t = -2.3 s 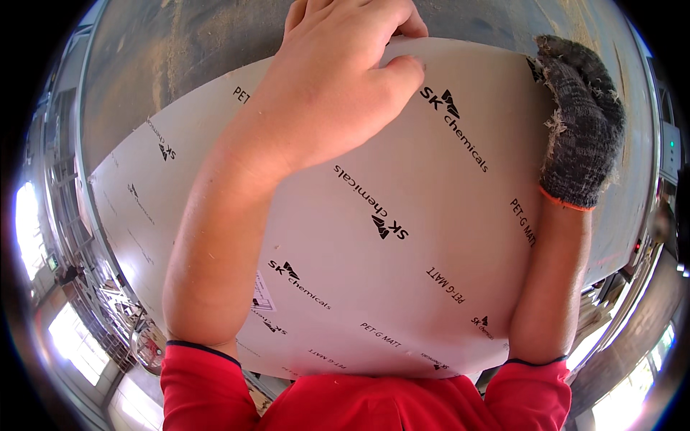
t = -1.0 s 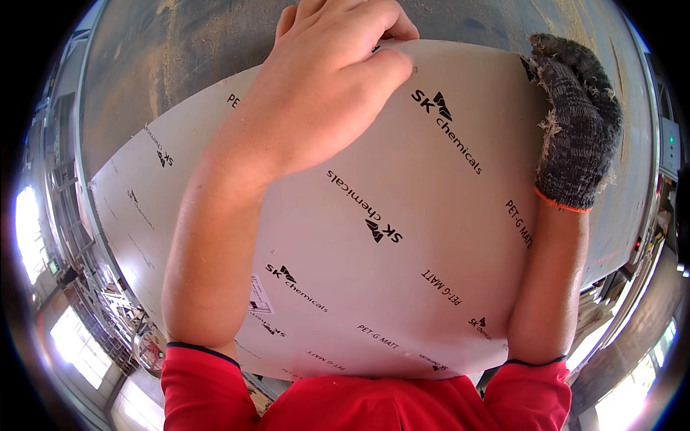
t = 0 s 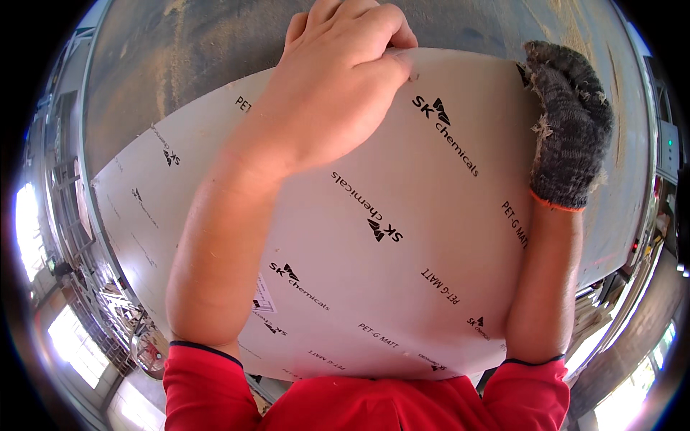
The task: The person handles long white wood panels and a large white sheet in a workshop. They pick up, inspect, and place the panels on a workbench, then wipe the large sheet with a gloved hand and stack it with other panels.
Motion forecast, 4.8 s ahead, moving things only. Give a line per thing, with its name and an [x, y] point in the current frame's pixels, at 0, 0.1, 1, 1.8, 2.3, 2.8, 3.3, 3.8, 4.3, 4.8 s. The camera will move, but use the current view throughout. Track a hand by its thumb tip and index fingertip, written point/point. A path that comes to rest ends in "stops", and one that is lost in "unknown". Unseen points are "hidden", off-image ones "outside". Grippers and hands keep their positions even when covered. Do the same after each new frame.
large white PET-G sheet: [361, 223] [362, 224] [359, 223] [359, 223] [358, 222] [352, 234] [341, 263] [314, 224] [299, 232] [283, 258]
left hand: [408, 68]/[402, 54] [412, 69]/[403, 56] [405, 78]/[409, 56] [399, 73]/[400, 53] [397, 76]/[406, 54] [403, 85]/[416, 40] [411, 135]/[405, 93] [441, 285]/[466, 255] [216, 350]/[199, 343] [205, 326]/[205, 302]
right hand: [534, 66]/[526, 51] [535, 68]/[526, 52] [533, 70]/[527, 51] [534, 71]/[529, 55] [534, 72]/[527, 55] [534, 67]/[525, 50] [519, 46]/[509, 37] [515, 37]/[509, 31] [540, 243]/[557, 219] [546, 261]/[542, 250]

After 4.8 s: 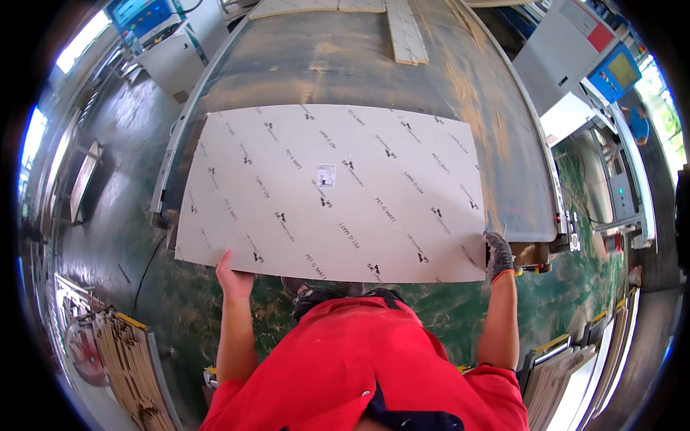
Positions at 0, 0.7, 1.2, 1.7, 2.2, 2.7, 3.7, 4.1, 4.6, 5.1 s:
large white PET-G sheet: [332, 191] [300, 177] [295, 176] [341, 197] [310, 200] [283, 203] [317, 177] [375, 220] [420, 235] [439, 300]
left hand: [228, 249]/[236, 236] [219, 268]/[219, 246] [227, 279]/[227, 258] [260, 268]/[267, 250] [274, 270]/[280, 261] [273, 276]/[281, 267] [269, 281]/[280, 271] [253, 281]/[263, 270] [200, 201]/[193, 203] [304, 155]/[282, 142]
right hand: [486, 234]/[483, 233] [503, 213]/[492, 207] [506, 190]/[496, 183] [515, 243]/[509, 237] [401, 175]/[408, 154] [230, 184]/[219, 171] [220, 177]/[219, 159] [516, 206]/[524, 201] [506, 257]/[504, 261] [506, 320]/[496, 320]

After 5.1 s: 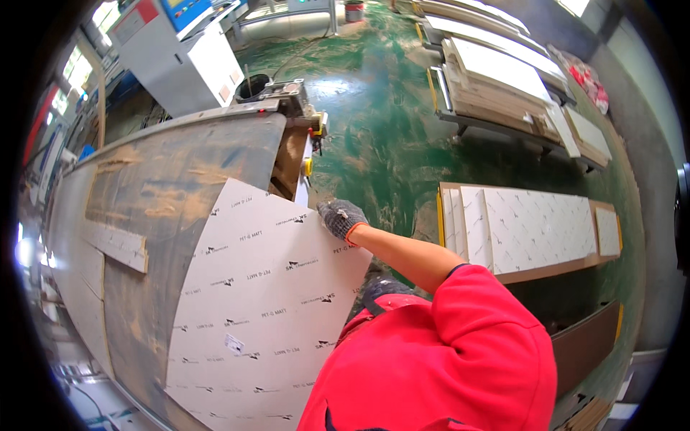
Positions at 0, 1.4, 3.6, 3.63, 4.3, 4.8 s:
large white PET-G sheet: [257, 315] [465, 66] [479, 62] [479, 62] hidden hidden
left hand: [184, 370]/[180, 380] [391, 20]/[379, 28] [410, 144]/[412, 154] [414, 143]/[416, 153] [397, 201]/[399, 204] [329, 259]/[327, 282]
right hand: [320, 207]/[327, 212] [544, 156]/[536, 155] [490, 93]/[492, 85] [488, 87]/[488, 79] [375, 91]/[368, 88] [316, 166]/[305, 171]

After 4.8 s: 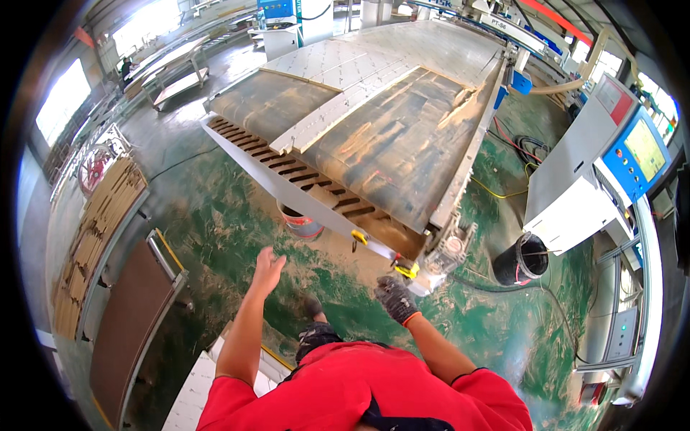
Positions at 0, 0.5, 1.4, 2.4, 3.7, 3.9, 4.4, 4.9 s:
narrow white wood strip: [345, 109] [337, 120] [329, 121] [314, 153] [303, 150] [305, 147] [307, 145] [297, 156]
longer narrow white wood strip: [336, 101] [338, 101] [315, 118] stops
left hand: [282, 259]/[270, 248] [324, 144]/[309, 127] [282, 180]/[289, 186] [274, 191]/[284, 196] [202, 271]/[213, 276] [193, 278]/[204, 283] [186, 274]/[196, 277] [181, 283]/[191, 289]
right hand: [375, 296]/[378, 284] [351, 253]/[350, 244] [292, 140]/[295, 125] [319, 121]/[325, 108] [294, 138]/[294, 121] [321, 119]/[323, 105] [353, 105]/[358, 93] [307, 151]/[306, 134]

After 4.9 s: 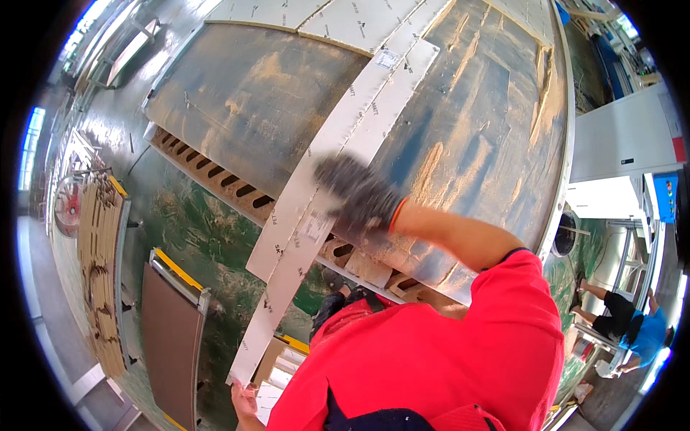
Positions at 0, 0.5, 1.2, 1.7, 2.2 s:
left hand: [233, 383]/[242, 377] [226, 382]/[235, 378] [206, 369]/[214, 366] stops
right hand: [331, 211]/[321, 171] [345, 209]/[337, 168] [418, 75]/[425, 60] [407, 83]/[407, 66] [309, 212]/[307, 177]

